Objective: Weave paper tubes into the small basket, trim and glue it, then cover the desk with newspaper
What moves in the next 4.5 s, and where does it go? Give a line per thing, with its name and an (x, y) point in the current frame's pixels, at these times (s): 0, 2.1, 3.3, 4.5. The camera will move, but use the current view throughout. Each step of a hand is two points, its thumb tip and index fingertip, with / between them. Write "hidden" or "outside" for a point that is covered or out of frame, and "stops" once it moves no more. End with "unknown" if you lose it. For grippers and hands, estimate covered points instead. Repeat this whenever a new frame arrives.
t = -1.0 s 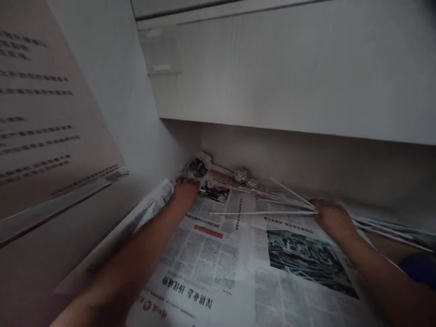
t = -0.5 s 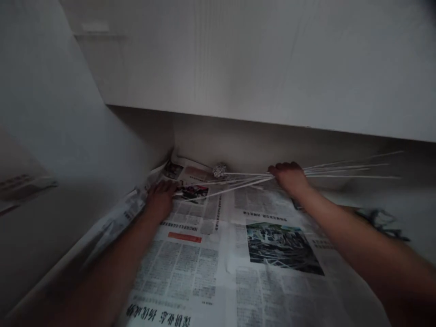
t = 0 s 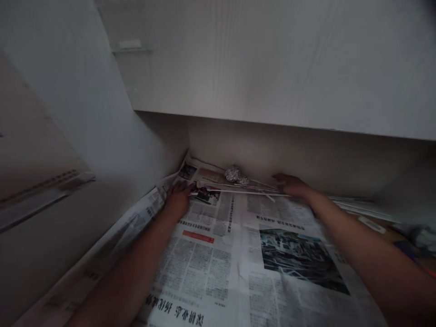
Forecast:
large newspaper sheet: (238, 254) (230, 251) (235, 262) (249, 279)
short paper tube pieces: hidden hidden (195, 186) outside
green and white packet: hidden (186, 172) (194, 168) (211, 184)
brown cardboard sheet: (388, 238) (388, 238) (388, 238) outside
left hand: (185, 197)/(193, 185) (220, 213)/(225, 208) (188, 189)/(194, 175) outside

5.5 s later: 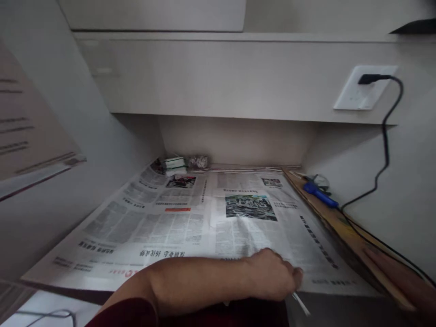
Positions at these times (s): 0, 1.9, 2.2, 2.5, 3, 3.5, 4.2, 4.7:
short paper tube pieces: (299, 302) (176, 200) (153, 196) (153, 197) (224, 212) (225, 209) (261, 193) (259, 192)
left hand: (287, 288)/(299, 274) (173, 203)/(181, 192) (154, 198)/(161, 190) (152, 199)/(158, 190) (223, 213)/(232, 203) (226, 209)/(233, 201) (260, 196)/(262, 188) (259, 191)/(261, 184)

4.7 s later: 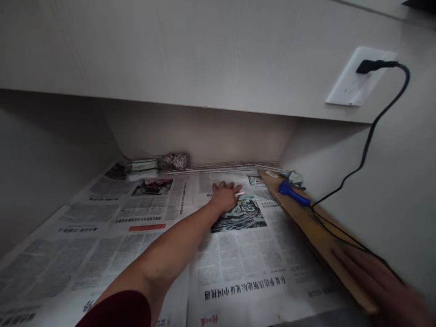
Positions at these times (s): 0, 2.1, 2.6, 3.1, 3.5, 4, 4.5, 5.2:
short paper tube pieces: (239, 194) (301, 301) (246, 272) (181, 254) (133, 251) (108, 235) (121, 216) (155, 206)
brown cardboard sheet: (313, 232) (323, 238) stops
black scissors: hidden hidden (255, 288) outside (287, 241) (272, 220) (268, 215) (268, 215)
left hand: (239, 194)/(241, 185) (279, 283)/(286, 278) (255, 274)/(264, 273) (178, 251)/(195, 233) (135, 251)/(152, 232) (108, 237)/(121, 224) (116, 218)/(123, 207) (145, 213)/(151, 199)

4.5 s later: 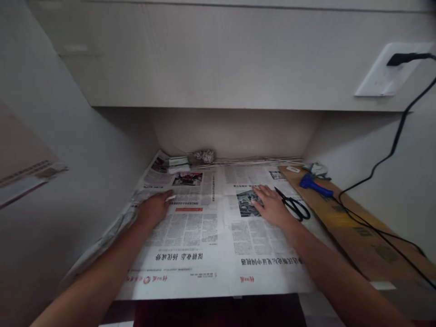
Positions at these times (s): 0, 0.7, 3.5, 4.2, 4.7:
short paper tube pieces: (170, 197) (194, 192) hidden (200, 190) (200, 191)
brown cardboard sheet: (344, 221) (344, 221) (344, 221) (345, 197) (341, 194)
blue glue gun: (315, 186) (315, 186) (315, 186) (313, 174) (309, 170)
white glue stick: hidden hidden (348, 260) (435, 259) (418, 250)
left hand: (168, 198)/(170, 191) (187, 196)/(190, 186) unknown
right hand: (257, 198)/(256, 188) (228, 213)/(225, 194) (330, 259)/(326, 264) (418, 223)/(411, 224) (399, 212)/(387, 215)

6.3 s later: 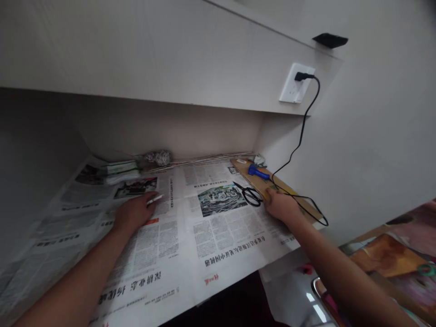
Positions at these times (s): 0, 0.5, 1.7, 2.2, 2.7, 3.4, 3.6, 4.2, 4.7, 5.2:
short paper tube pieces: (155, 198) (155, 199) hidden (103, 174) (93, 191) (87, 208) (69, 222) (154, 195) (165, 206) (170, 210)
black scissors: (249, 193) (244, 191) hidden (245, 182) (250, 185) stops
left hand: (155, 200)/(155, 194) (155, 201)/(156, 193) (109, 183)/(110, 173) (104, 177)/(107, 169) (88, 200)/(92, 187) (79, 217)/(89, 198) (66, 232)/(79, 212) (168, 189)/(174, 192) (177, 195)/(179, 198) (159, 193)/(173, 194)
right hand: (264, 198)/(267, 191) (249, 200)/(248, 199) unknown

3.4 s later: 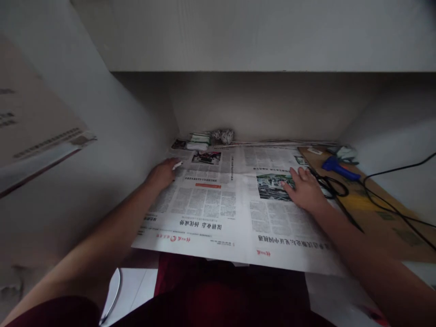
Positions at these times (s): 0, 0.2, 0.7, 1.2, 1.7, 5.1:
short paper tube pieces: (176, 165) (169, 172) (223, 168) (230, 179) (232, 184) (282, 168)
left hand: (173, 170)/(178, 159) (168, 178)/(173, 167) (236, 165)/(238, 168) (241, 173)/(242, 176) (226, 166)/(237, 171) unknown
right hand: (283, 181)/(290, 169) (279, 192)/(279, 179) (259, 180)/(254, 173) (235, 203)/(241, 188) (237, 183)/(237, 185) (279, 171)/(278, 167)

